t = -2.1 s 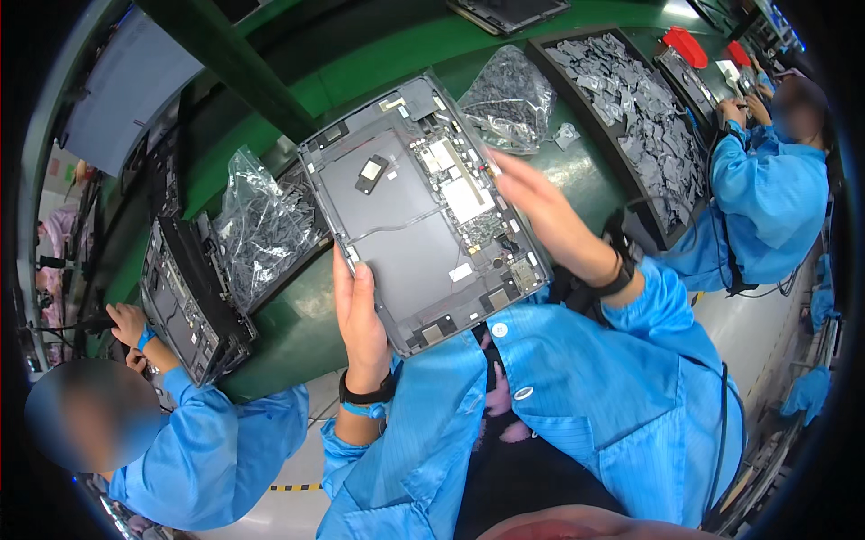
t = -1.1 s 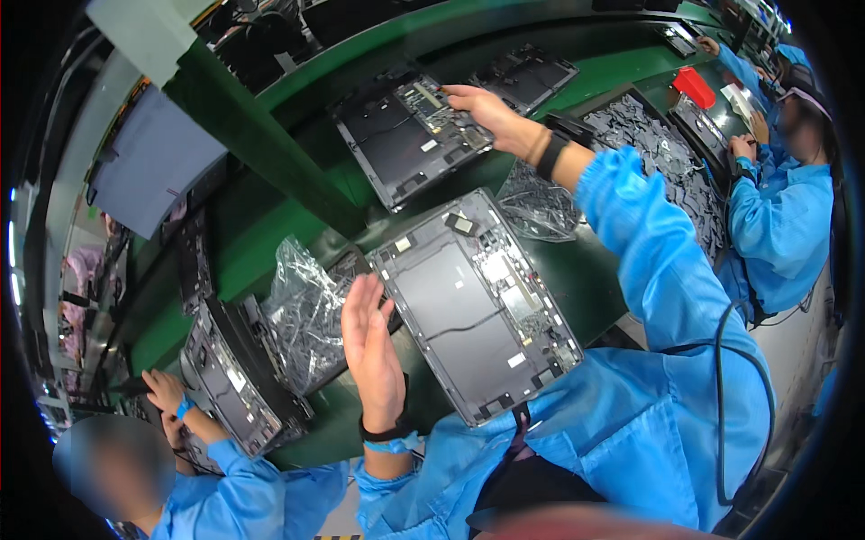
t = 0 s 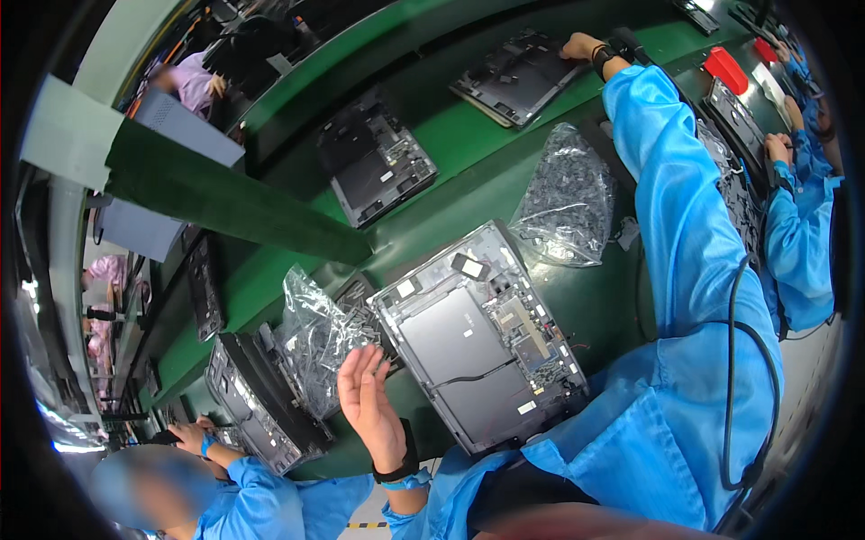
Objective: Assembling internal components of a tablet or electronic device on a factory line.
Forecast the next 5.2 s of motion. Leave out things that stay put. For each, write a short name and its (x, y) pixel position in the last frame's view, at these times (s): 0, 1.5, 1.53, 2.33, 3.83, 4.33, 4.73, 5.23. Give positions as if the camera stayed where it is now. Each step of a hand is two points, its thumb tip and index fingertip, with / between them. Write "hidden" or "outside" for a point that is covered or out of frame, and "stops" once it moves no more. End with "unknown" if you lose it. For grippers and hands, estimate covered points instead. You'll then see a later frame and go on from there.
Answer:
open gray tablet chassis: (520, 77) (459, 374) (455, 377) (475, 368) stops
thin gray button strip: hidden hidden hidden hidden (373, 349) (388, 334) (394, 338) (395, 336)
tiny dark button piece: hidden hidden hidden hidden (464, 239) (473, 237) (479, 240) (482, 251)
left hand: (350, 387)/(340, 364) (342, 382)/(364, 358) (343, 392)/(363, 367) (336, 351)/(335, 346) (363, 358)/(358, 337) (378, 352)/(377, 330) (386, 353)/(379, 336) (389, 355)/(382, 334)
right hand: (521, 59)/(528, 56) (596, 269)/(586, 256) (583, 260)/(576, 250) (532, 251)/(530, 243) (473, 242)/(464, 230) (483, 250)/(466, 229) (491, 241)/(482, 230) (491, 242)/(487, 235)

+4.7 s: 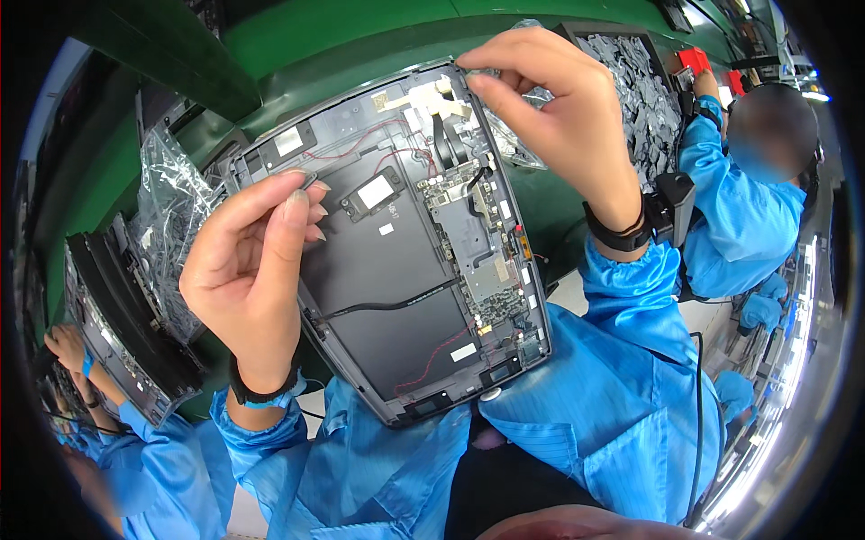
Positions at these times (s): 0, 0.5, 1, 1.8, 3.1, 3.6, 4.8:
gray plastic cover plate: (464, 232) (464, 232) (464, 232) (464, 232) (464, 232) (464, 232) (433, 201)
thin gray button strip: (308, 181) (311, 178) (313, 174) (309, 174) (408, 73) (398, 78) hidden
tiny dark button piece: (462, 70) (458, 88) (441, 83) (443, 69) hidden hidden hidden
left hand: (291, 205)/(285, 176) (296, 208)/(291, 171) (297, 200)/(291, 168) (294, 201)/(285, 168) (384, 81)/(386, 67) (379, 84)/(371, 77) (397, 176)/(433, 145)
right hand: (479, 75)/(471, 59) (476, 79)/(471, 70) (460, 85)/(464, 69) (458, 80)/(442, 56) (455, 82)/(466, 74) (424, 74)/(434, 65) (493, 250)/(484, 219)

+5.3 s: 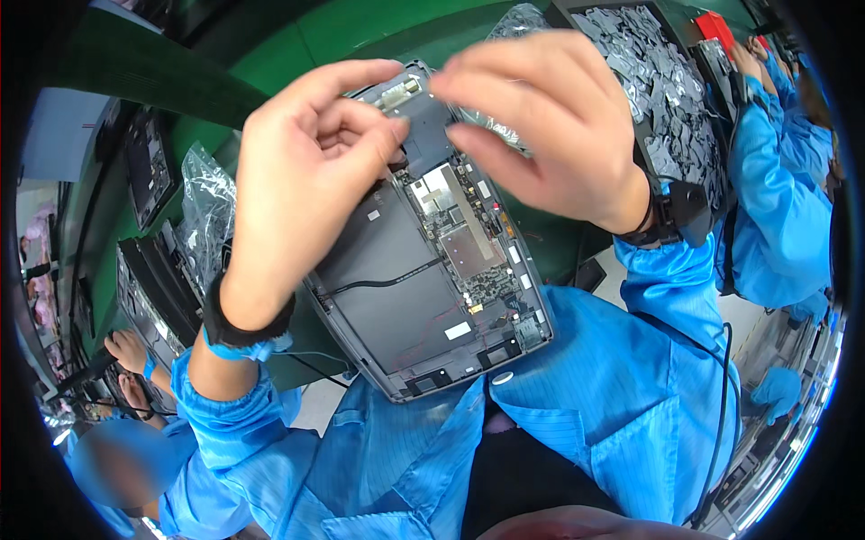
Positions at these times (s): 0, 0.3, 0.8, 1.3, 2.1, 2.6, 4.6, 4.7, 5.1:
open gray tablet chassis: (409, 240) (409, 240) (409, 240) (409, 240) (409, 240) (404, 247) outside stops
gray plastic cover plate: (426, 132) (414, 126) (405, 94) (406, 89) (407, 87) (391, 97) hidden hidden hidden
left hand: (400, 129)/(393, 76) (386, 110)/(386, 83) (369, 91)/(372, 74) (371, 83)/(380, 71) (370, 83)/(390, 60) (334, 108)/(356, 64) (260, 251)/(236, 212) (261, 251)/(235, 212) (293, 135)/(305, 78)
right hand: (467, 128)/(445, 85) (469, 162)/(441, 132) (451, 130)/(428, 92) (451, 133)/(446, 118) (454, 136)/(443, 114) (425, 151)/(413, 119) outside outside outside

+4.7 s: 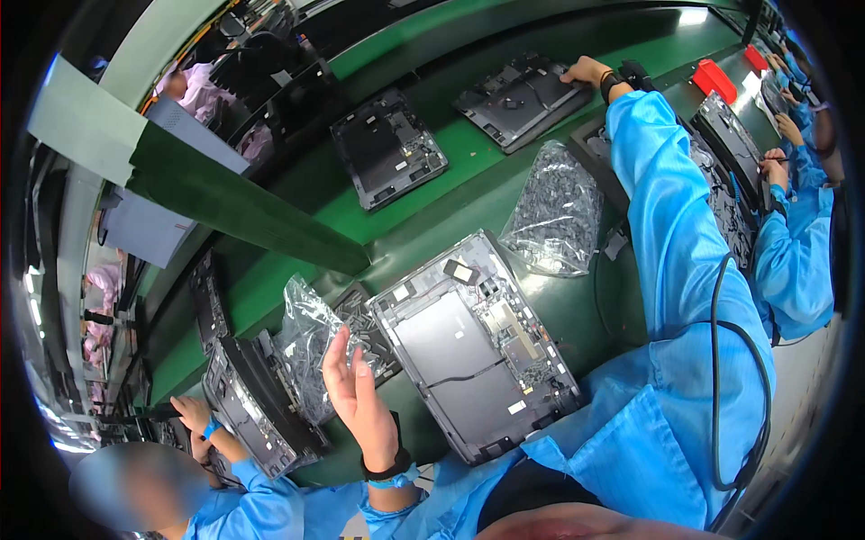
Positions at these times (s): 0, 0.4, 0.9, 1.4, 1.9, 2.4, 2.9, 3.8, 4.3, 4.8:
open gray tablet chassis: (523, 100) (516, 94) (461, 257) (465, 355) stops
gray plastic cover plate: hidden hidden hidden (460, 272) (460, 272) (460, 272) (463, 271) (468, 270) (474, 291) (479, 312)
small black speaker module: hidden hidden (337, 227) (337, 227) (427, 330) (449, 358) stops
tiny dark button piece: hidden hidden hidden hidden hidden hidden (527, 248) (475, 229) (482, 221) (481, 243)
left hand: (357, 366)/(335, 336) (391, 296)/(391, 250) (324, 272)/(347, 249) (367, 348)/(383, 331) (408, 331)/(401, 315) (436, 325)/(426, 318) (457, 300)/(455, 262) (350, 343)/(344, 334) (468, 301)/(463, 258) (479, 332)/(485, 294)
right hand: (559, 74)/(568, 70) (575, 62)/(570, 61) (614, 240)/(586, 221) (532, 248)/(533, 246) (536, 249)/(536, 247) (535, 250)/(536, 247) (533, 252)/(534, 244) (479, 241)/(486, 232) (487, 227)/(487, 223) (482, 239)/(487, 231)

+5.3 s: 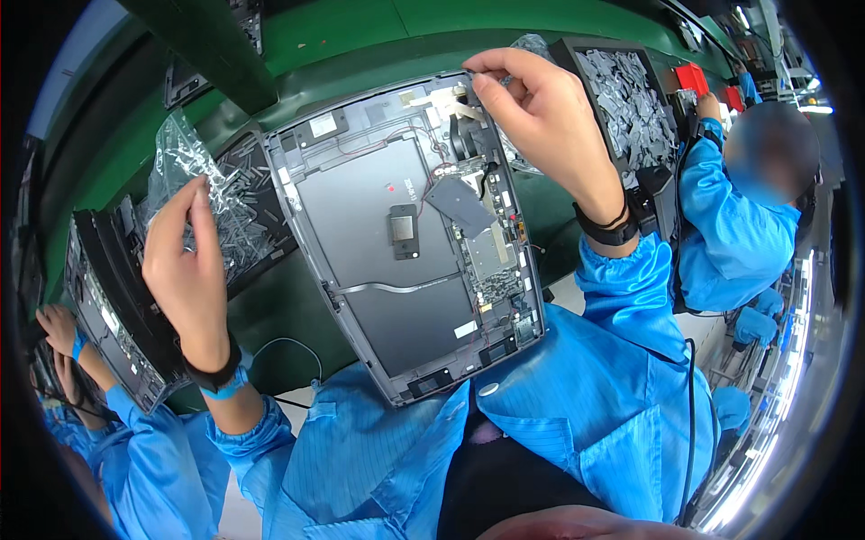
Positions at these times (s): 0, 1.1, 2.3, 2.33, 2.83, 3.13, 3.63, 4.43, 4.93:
gray plastic cover plate: (459, 205) (459, 205) (459, 205) (459, 205) (459, 205) (459, 205) (459, 205) (438, 162) (450, 97)
thin gray button strip: hidden (240, 197) (415, 79) (414, 79) (422, 81) (420, 81) hidden hidden hidden
left hand: (200, 201)/(199, 185) (231, 209)/(225, 200) (390, 80)/(390, 67) (395, 82)/(394, 70) (403, 90)/(399, 79) (403, 92)/(396, 87) (378, 129)/(392, 102) (410, 146)/(420, 126) (367, 131)/(379, 89)
right hand: (479, 89)/(478, 71) (504, 93)/(495, 77) (463, 83)/(470, 76) (460, 88)/(467, 82) (452, 79)/(453, 73) (447, 87)/(448, 81) (500, 114)/(494, 91) (477, 204)/(462, 183) (469, 137)/(456, 112)

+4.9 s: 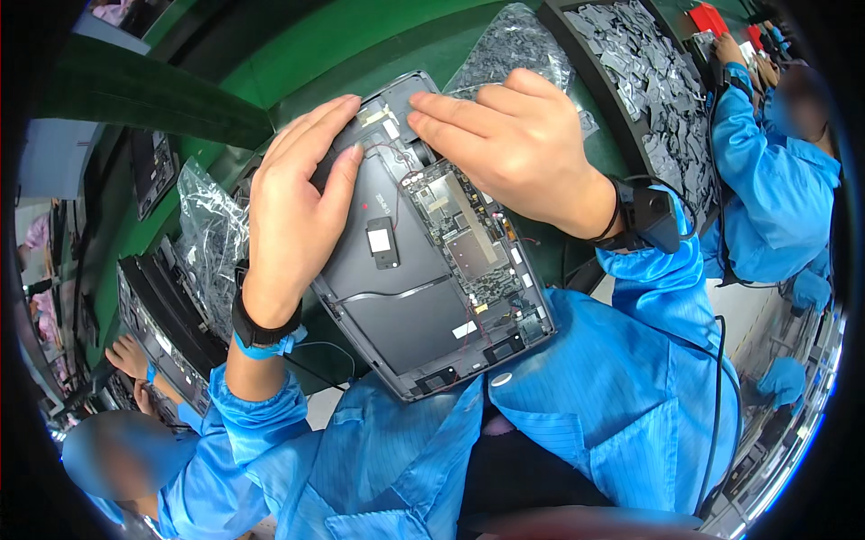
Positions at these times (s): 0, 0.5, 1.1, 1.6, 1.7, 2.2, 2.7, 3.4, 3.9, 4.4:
open gray tablet chassis: (412, 243) (418, 245) (406, 242) (404, 237) (391, 232) (414, 21) (374, 0) stops
left hand: (350, 149)/(352, 106) (357, 159)/(365, 128) (354, 330)/(320, 277) (366, 340)/(312, 263) (340, 339)/(293, 255) (240, 249)/(240, 224) (304, 255)/(297, 241) (245, 235)/(231, 213) (326, 194)/(322, 184) (318, 209)/(312, 197)
right hand: (449, 134)/(428, 113) (432, 170)/(433, 125) (516, 271)/(504, 192) (522, 279)/(513, 180) (543, 262)/(529, 155) outside outside (536, 140)/(534, 132) (538, 113)/(534, 106) (518, 132)/(522, 124)

